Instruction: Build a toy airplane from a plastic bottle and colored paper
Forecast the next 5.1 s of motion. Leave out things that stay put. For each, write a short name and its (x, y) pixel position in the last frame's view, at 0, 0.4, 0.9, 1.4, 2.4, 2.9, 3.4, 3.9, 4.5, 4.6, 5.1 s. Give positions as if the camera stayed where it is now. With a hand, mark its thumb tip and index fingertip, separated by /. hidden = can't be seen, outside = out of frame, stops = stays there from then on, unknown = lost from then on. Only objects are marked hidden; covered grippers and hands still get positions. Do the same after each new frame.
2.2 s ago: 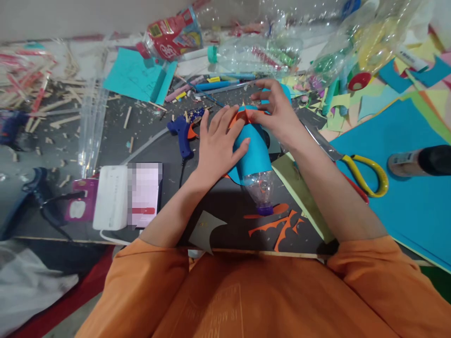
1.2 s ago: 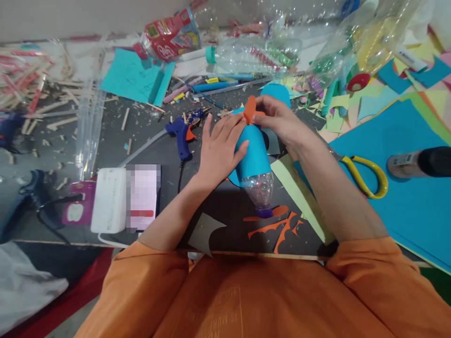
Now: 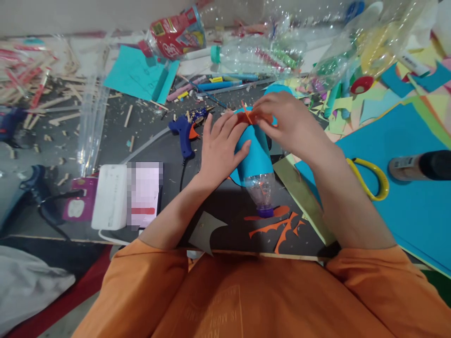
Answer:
plastic bottle airplane body with blue wrap and orange tail: (256, 160) (256, 159) (255, 159) (256, 160) (257, 159) (255, 158) (255, 158) (262, 170) (260, 170) (259, 170) (255, 174)
left hand: (251, 140)/(251, 126) (250, 139)/(252, 127) (250, 140)/(253, 126) (253, 140)/(254, 124) (255, 142)/(252, 123) (248, 148)/(242, 139) (259, 164)/(250, 128) (262, 170)/(250, 129) (262, 171)/(254, 130) stops
right hand: (252, 122)/(252, 130) (255, 118)/(251, 127) (246, 119)/(242, 115) (247, 122)/(246, 116) (261, 121)/(261, 93) (264, 162)/(265, 144) (266, 162)/(267, 124) (259, 166)/(261, 126) (258, 168)/(257, 129) (257, 168)/(255, 131) (256, 167)/(255, 133)

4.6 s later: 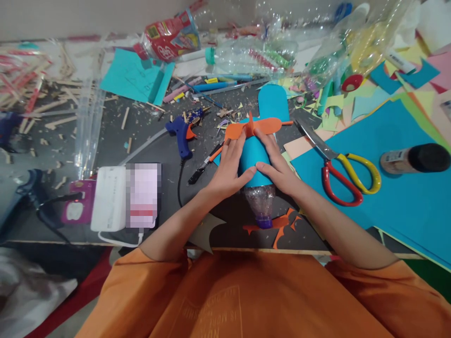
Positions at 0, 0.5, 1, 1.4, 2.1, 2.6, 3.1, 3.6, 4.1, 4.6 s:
plastic bottle airplane body with blue wrap and orange tail: (255, 168) (251, 172) (251, 166) (247, 160) (233, 151) (243, 148) (240, 156) stops
small blue hot glue gun: (180, 129) (180, 129) (180, 129) (180, 129) (180, 129) (180, 129) (181, 128) (174, 93) (195, 135) (207, 147)
blue paper wing with orange tab: (233, 174) (233, 174) (233, 174) (228, 164) (240, 130) (272, 156) (303, 142) (296, 143) (297, 137) (290, 141)
left hand: (258, 168)/(250, 129) (255, 167)/(250, 132) (228, 149)/(222, 147) (226, 149)/(221, 151) (224, 143)/(214, 139) (251, 170)/(257, 149) (193, 140)/(178, 138) (184, 127)/(170, 121) (215, 148)/(213, 153) (219, 161)/(213, 169)
right hand: (253, 166)/(251, 130) (252, 165)/(250, 132) (279, 161)/(275, 147) (254, 173)/(242, 160) (247, 180)/(235, 155) (255, 167)/(260, 180) (281, 142)/(273, 156) (273, 148)/(265, 146) (283, 142)/(283, 156) (276, 146)/(279, 156)

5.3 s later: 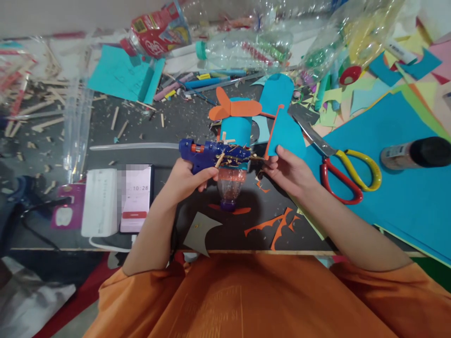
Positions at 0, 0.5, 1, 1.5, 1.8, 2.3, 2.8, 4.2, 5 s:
small blue hot glue gun: (205, 153) (205, 153) (202, 152) (201, 151) (199, 151) (198, 150) (196, 149) (190, 144) (186, 143)
blue paper wing with orange tab: (285, 137) (285, 137) (284, 139) (283, 141) (282, 142) (281, 145) (280, 147) (276, 149) (275, 150)
left hand: (217, 169)/(210, 176) (218, 170)/(209, 177) (215, 169)/(206, 176) (215, 168)/(205, 176) (215, 168)/(204, 175) (210, 166)/(199, 178) (209, 164)/(198, 175) (206, 157)/(195, 173) (206, 156)/(192, 172)
right hand: (274, 145)/(275, 157) (276, 147)/(275, 159) (273, 149)/(272, 162) (270, 153)/(270, 165) (270, 154)/(269, 165) (267, 156)/(267, 168) (265, 158)/(267, 173) (264, 163)/(265, 179) (260, 165)/(275, 181)

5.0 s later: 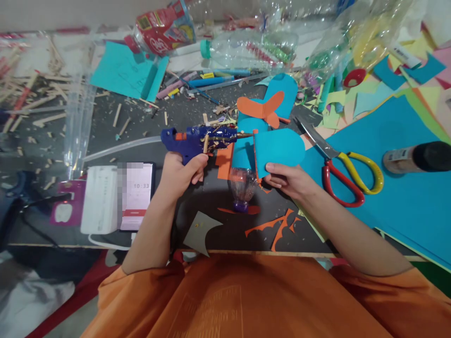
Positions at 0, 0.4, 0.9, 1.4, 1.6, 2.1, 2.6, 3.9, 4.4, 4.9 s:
small blue hot glue gun: (190, 141) (188, 140) (188, 140) (165, 127) (176, 124) stops
blue paper wing with orange tab: (278, 150) (277, 150) (278, 150) (276, 152) (278, 151) (281, 147) (285, 144) (292, 143) stops
left hand: (209, 154)/(194, 171) (209, 153)/(193, 173) (208, 152)/(192, 171) (185, 139)/(180, 142) (184, 142)/(179, 136) (186, 138)/(182, 130) (239, 163)/(235, 138) (248, 175)/(240, 136) stops
right hand: (264, 165)/(278, 182) (261, 166)/(273, 182) (262, 166)/(272, 182) (264, 170)/(280, 183) (264, 168)/(279, 181) (267, 163)/(277, 169) (269, 157)/(273, 160) (267, 157)/(272, 168) stops

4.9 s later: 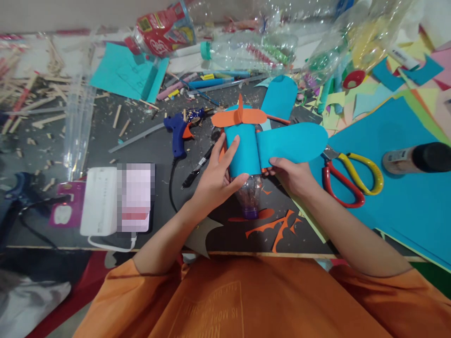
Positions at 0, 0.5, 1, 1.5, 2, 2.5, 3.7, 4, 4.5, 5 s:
right hand: (266, 159)/(270, 170) (265, 159)/(268, 170) (261, 150)/(270, 170) (260, 150)/(267, 171) (260, 151)/(267, 172) (260, 151)/(266, 173) (259, 158)/(264, 177) stops

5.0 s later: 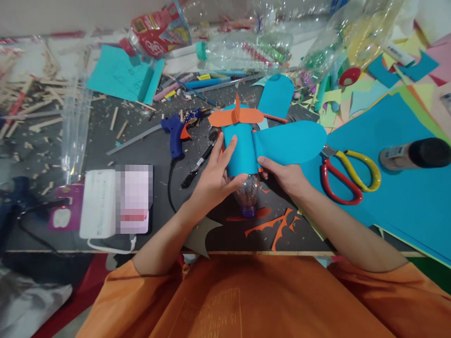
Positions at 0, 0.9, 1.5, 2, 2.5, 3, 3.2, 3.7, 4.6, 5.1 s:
blue paper wing with orange tab: (290, 143) (289, 143) (290, 142) (290, 142) (290, 143) (289, 144) (289, 145) (290, 144) (276, 148) (289, 143)
blue paper wing with orange tab: (276, 97) (276, 97) (276, 97) (276, 97) (276, 97) (276, 97) (276, 97) (276, 97) (277, 92) (264, 112)
left hand: (248, 176)/(236, 137) (249, 177)/(237, 138) (249, 176)/(237, 138) (248, 175)/(237, 138) (247, 175)/(236, 136) (250, 178)/(238, 138) (250, 178)/(238, 138) (250, 177)/(238, 137) (250, 177)/(248, 147) (243, 187)/(255, 153)
right hand: (255, 156)/(263, 176) (256, 155)/(265, 176) (255, 156)/(264, 176) (255, 156)/(264, 176) (256, 160)/(267, 180) (254, 165)/(268, 182) (253, 164)/(267, 183) (253, 164)/(268, 183) (279, 117)/(278, 120) (264, 159)/(260, 159)

